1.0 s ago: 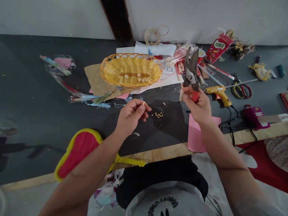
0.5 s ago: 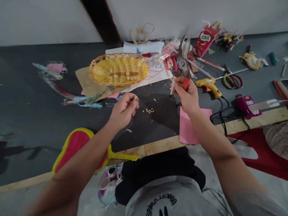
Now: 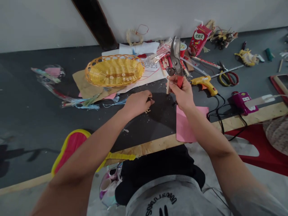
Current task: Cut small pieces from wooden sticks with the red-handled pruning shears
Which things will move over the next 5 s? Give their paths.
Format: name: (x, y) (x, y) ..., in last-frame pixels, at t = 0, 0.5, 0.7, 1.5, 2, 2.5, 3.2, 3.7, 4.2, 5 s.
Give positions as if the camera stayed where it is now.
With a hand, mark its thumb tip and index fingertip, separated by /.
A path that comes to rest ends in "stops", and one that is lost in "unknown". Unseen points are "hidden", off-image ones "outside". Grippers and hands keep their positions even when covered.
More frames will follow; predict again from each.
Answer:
red-handled pruning shears: (176, 65) (164, 75) (152, 88) (157, 80) (160, 77) (155, 85) (152, 93) (152, 95) (148, 102) (153, 90)
short thin wooden stick: (134, 99) (139, 98) (144, 100) (130, 107) (124, 110) (126, 107) (129, 102) (127, 101) (122, 99) (124, 108)
left hand: (152, 102)/(151, 100) (149, 96)/(142, 103) (153, 99)/(146, 106) (129, 100)/(125, 107) (125, 106)/(127, 104) (148, 105)/(149, 103) (133, 101)/(130, 100) (129, 101)/(127, 101) (125, 100)/(120, 98) (125, 100)/(131, 98)
right hand: (169, 80)/(169, 80) (158, 94)/(159, 90) (152, 102)/(151, 99) (155, 97)/(156, 97) (157, 93)/(159, 94) (154, 100)/(154, 99) (155, 102)/(152, 100) (157, 103)/(153, 102) (157, 108)/(151, 106) (158, 100)/(153, 97)

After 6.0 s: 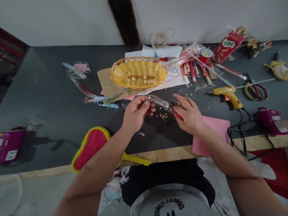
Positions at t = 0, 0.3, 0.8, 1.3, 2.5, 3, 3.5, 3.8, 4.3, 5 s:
red-handled pruning shears: (167, 106) (166, 108) (165, 110) (165, 112) stops
short thin wooden stick: (148, 100) (149, 101) (149, 103) (151, 104) (151, 107) (152, 107) (152, 108) (152, 108) (152, 105) (152, 107)
left hand: (153, 101)/(150, 102) (154, 103)/(151, 104) (155, 104)/(152, 104) (155, 105)/(152, 106) (156, 110)/(155, 109) (157, 109)/(155, 111) (155, 110)/(154, 110) (155, 112)/(154, 112) (157, 108)/(153, 107) (156, 111)/(154, 112)
right hand: (177, 114)/(170, 111) (175, 115)/(169, 112) (174, 116)/(168, 114) (174, 119)/(167, 104) (174, 120)/(164, 105) (174, 121)/(163, 108) (175, 120)/(163, 105) (174, 121)/(163, 107) (174, 118)/(163, 104) (174, 120)/(162, 106)

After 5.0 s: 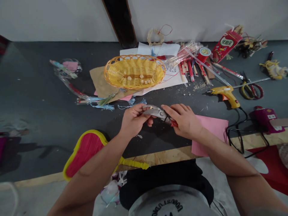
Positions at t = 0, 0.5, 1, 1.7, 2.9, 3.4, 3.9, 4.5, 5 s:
red-handled pruning shears: (163, 115) (163, 114) (165, 115) (163, 115) (164, 115) (164, 115) (164, 118) (167, 113) (168, 111)
right hand: (174, 121)/(161, 107) (174, 120)/(162, 106) (175, 121)/(162, 106) (174, 122)/(161, 106) (175, 121)/(161, 106) (174, 122)/(162, 108) (174, 126)/(161, 111) (179, 119)/(166, 103) (182, 117)/(168, 104)

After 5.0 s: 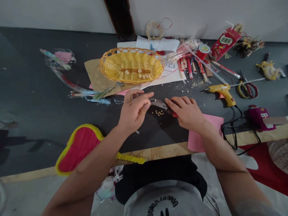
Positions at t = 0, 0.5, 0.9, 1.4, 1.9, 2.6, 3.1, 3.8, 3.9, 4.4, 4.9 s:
red-handled pruning shears: (165, 107) (165, 108) (165, 109) (166, 109) (174, 99) (163, 107) (161, 108) (162, 109) stops
short thin wooden stick: (149, 102) (148, 102) (153, 105) (149, 103) (138, 96) (145, 99) (147, 101) (148, 103) stops
left hand: (149, 103)/(150, 106) (146, 101)/(149, 106) (152, 105)/(153, 109) (148, 102)/(150, 106) (140, 95)/(143, 99) (151, 100)/(147, 101) (153, 102)/(149, 103) (154, 103)/(150, 104) (154, 103)/(150, 105) (152, 104)/(150, 106) (153, 106)/(152, 109)
right hand: (179, 113)/(165, 100) (177, 113)/(171, 109) (177, 114)/(172, 113) (178, 115)/(174, 115) (182, 108)/(177, 108) (172, 113)/(167, 113) (171, 115)/(165, 114) (171, 116)/(163, 102) (171, 117)/(162, 104) (170, 116)/(162, 102) (171, 118)/(161, 105)

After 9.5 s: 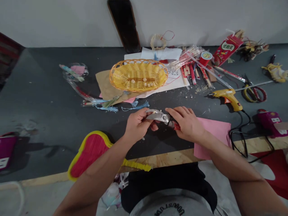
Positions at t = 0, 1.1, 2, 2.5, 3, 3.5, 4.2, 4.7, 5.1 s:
red-handled pruning shears: (166, 119) (166, 116) (167, 120) (167, 118) (177, 107) (179, 104) (179, 104) (179, 104) (186, 101)
short thin wooden stick: (153, 113) (153, 110) (154, 112) (153, 113) (152, 107) (164, 119) (157, 113) (154, 108) (149, 105)
left hand: (156, 116)/(156, 119) (157, 111)/(156, 114) (158, 116)/(154, 117) (161, 115)/(155, 118) (156, 107)/(152, 111) (163, 119)/(163, 120) (157, 113)/(158, 114) (155, 109)/(155, 108) (154, 106)/(151, 106)
right hand: (176, 124)/(165, 110) (176, 124)/(166, 110) (176, 126)/(165, 113) (177, 125)/(166, 110) (183, 114)/(179, 102) (168, 121)/(168, 120) (171, 115)/(166, 115) (180, 114)/(183, 109) (182, 108)/(187, 107)

